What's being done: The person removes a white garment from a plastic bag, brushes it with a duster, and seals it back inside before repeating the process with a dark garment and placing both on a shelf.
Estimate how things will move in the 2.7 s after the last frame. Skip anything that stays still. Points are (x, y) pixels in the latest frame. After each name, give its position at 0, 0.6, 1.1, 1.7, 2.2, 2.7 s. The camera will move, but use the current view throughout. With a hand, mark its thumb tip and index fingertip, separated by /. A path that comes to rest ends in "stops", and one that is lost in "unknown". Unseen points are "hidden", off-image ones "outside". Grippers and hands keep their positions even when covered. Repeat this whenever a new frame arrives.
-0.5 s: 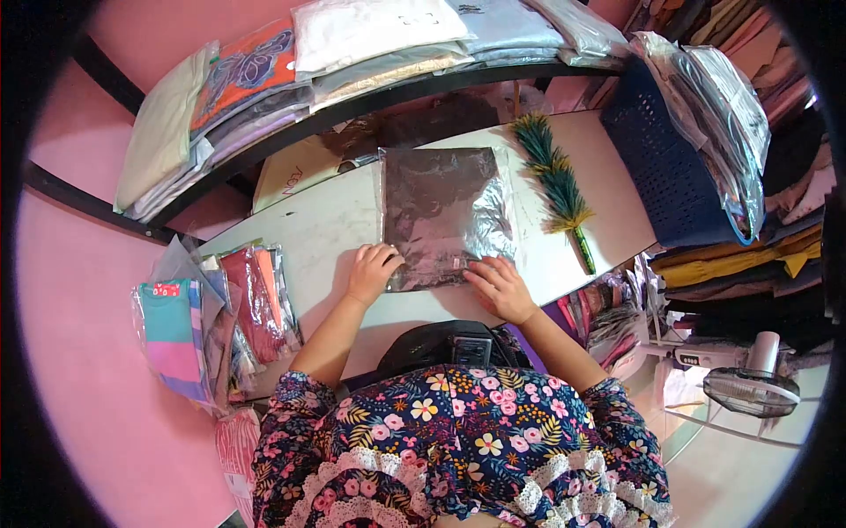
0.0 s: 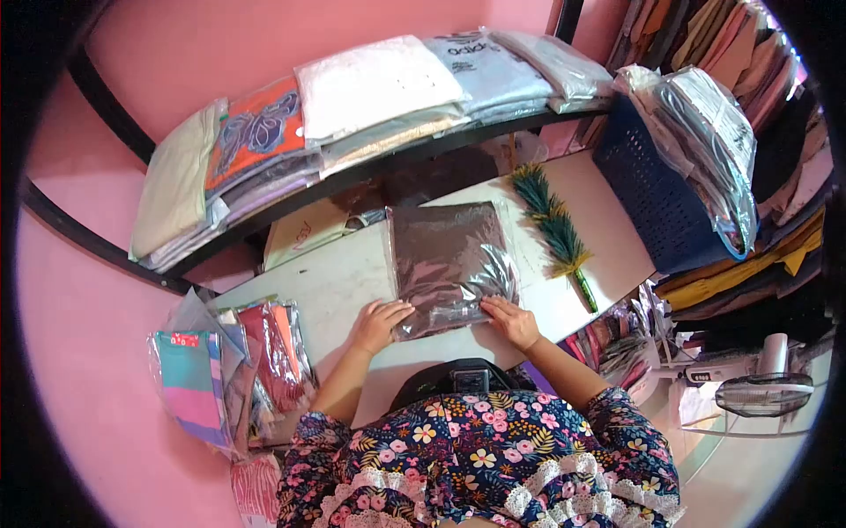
dark garment in clear plastic bag: (448, 268) (477, 250) (465, 287) (497, 196) (522, 39) (483, 62)
left hand: (393, 328)/(413, 310) (391, 249)/(391, 252) (391, 253)/(375, 253) (426, 203)/(427, 183) (460, 12)/outside (477, 102)/(481, 77)
right hand: (493, 321)/(487, 303) (558, 250)/(575, 229) (534, 239)/(544, 229) (567, 177)/(563, 171) (566, 7)/outside (497, 36)/(490, 33)

